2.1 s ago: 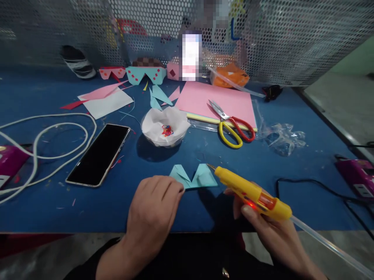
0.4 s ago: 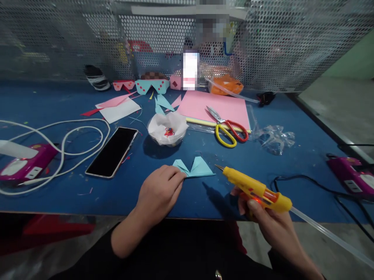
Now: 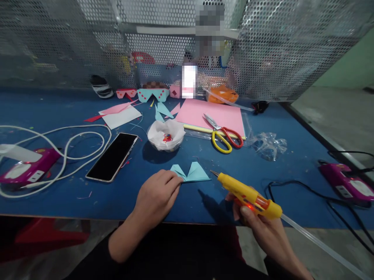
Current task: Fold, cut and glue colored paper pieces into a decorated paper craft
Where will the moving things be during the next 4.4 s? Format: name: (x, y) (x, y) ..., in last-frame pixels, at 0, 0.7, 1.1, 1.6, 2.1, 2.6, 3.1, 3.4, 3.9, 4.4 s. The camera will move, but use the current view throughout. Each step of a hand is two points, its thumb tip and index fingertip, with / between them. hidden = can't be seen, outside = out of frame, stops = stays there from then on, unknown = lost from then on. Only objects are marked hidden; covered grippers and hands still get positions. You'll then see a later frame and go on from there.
yellow hot glue gun: (248, 198) (244, 195) (246, 196) (251, 197) (250, 195) (237, 202) (223, 213) stops
left hand: (179, 184)/(184, 182) (178, 183)/(183, 183) (180, 181)/(184, 181) (180, 183)/(185, 182) (179, 182)/(184, 182) (178, 185)/(185, 182) (180, 191)/(186, 186) stops
right hand: (239, 204)/(230, 199) (238, 203)/(229, 199) (238, 202)/(229, 198) (238, 203)/(229, 196) (240, 202)/(230, 198) (224, 205)/(225, 203) (212, 213)/(217, 212) (212, 216)/(217, 216) stops

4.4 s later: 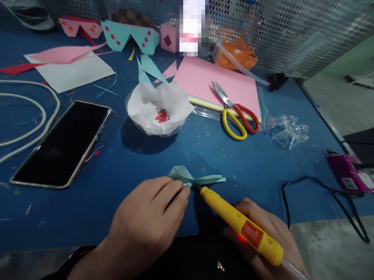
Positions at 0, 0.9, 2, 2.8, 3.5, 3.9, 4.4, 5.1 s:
yellow hot glue gun: (241, 226) (244, 225) (273, 231) (271, 222) (293, 234) (268, 237) (217, 229) (202, 227)
left hand: (187, 197)/(191, 189) (186, 197)/(191, 189) (185, 198)/(191, 190) (184, 199)/(189, 190) (183, 199)/(190, 188) (171, 201)/(183, 190) (155, 200)/(164, 196) (153, 200)/(161, 195)
right hand: (228, 225)/(235, 225) (228, 225)/(238, 227) (252, 230)/(254, 230) (252, 224)/(254, 223) (259, 231)/(265, 232) (240, 235)/(247, 235) (211, 225)/(215, 227) (201, 227)/(208, 227)

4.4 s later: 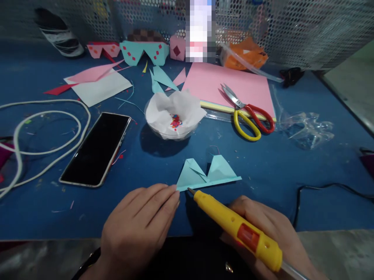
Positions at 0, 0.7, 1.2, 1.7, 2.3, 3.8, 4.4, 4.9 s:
yellow hot glue gun: (237, 228) (224, 225) (226, 224) (225, 225) (227, 224) (322, 121) (343, 128) (343, 128)
left hand: (173, 199)/(181, 195) (171, 199)/(178, 194) (171, 199)/(178, 193) (171, 200)/(178, 194) (172, 199)/(178, 194) (166, 204)/(176, 192) (173, 200)/(179, 194) (166, 195)/(174, 188)
right hand: (229, 226)/(233, 228) (218, 227)/(225, 227) (217, 226)/(228, 230) (218, 226)/(231, 233) (219, 225)/(230, 229) (329, 128)/(327, 125) (237, 183)/(226, 185) (221, 176)/(214, 182)

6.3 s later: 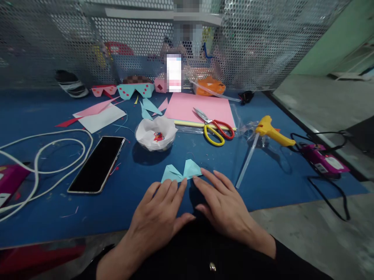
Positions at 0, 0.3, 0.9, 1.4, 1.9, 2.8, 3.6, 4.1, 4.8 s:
left hand: (193, 208)/(188, 181) (193, 207)/(186, 181) (192, 206)/(186, 181) (184, 206)/(172, 183) (181, 208)/(180, 187) (167, 206)/(167, 187) (192, 204)/(190, 183) (190, 207)/(188, 185) (162, 213)/(158, 187)
right hand: (196, 204)/(194, 183) (187, 215)/(186, 182) (193, 205)/(201, 173) (187, 214)/(187, 182) (182, 215)/(184, 184) (184, 214)/(190, 180) (193, 206)/(200, 175) (180, 222)/(187, 181) (193, 208)/(202, 172)

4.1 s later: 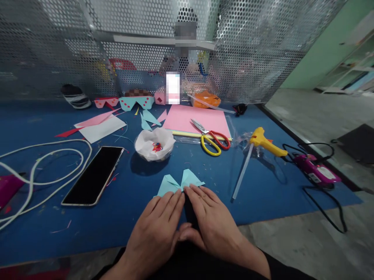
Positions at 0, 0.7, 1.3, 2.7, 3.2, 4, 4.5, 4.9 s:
light blue folded paper glasses piece: (180, 184) (179, 186) (180, 183) (189, 142) (196, 148) (184, 186) stops
left hand: (188, 219)/(186, 196) (158, 226)/(155, 198) (185, 221)/(181, 194) (187, 142)/(190, 150) (189, 151)/(186, 138) (181, 207)/(184, 203) (177, 207)/(182, 210) (179, 206)/(182, 208)
right hand: (176, 237)/(185, 192) (191, 221)/(199, 183) (176, 237)/(182, 193) (231, 105)/(211, 127) (207, 140)/(209, 147) (195, 205)/(189, 205) (192, 202)/(189, 207) (191, 203)/(189, 207)

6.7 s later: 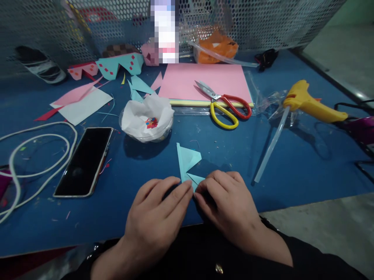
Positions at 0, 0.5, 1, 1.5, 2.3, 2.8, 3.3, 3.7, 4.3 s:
light blue folded paper glasses piece: (188, 169) (188, 172) (187, 171) (189, 172) (188, 171) (188, 171) (188, 171) (187, 170) (192, 178)
left hand: (184, 198)/(195, 192) (190, 213)/(192, 193) (181, 218)/(190, 195) (185, 215)/(193, 197) (184, 218)/(191, 201) (184, 219)/(191, 201) (185, 221)/(191, 203) (184, 218)/(190, 203) (180, 205)/(174, 191)
right hand: (197, 190)/(201, 196) (210, 200)/(201, 191) (203, 217)/(194, 203) (203, 216)/(194, 203) (205, 219)/(197, 203) (205, 218)/(197, 203) (203, 220)/(194, 203) (195, 226)/(190, 202) (222, 209)/(216, 190)

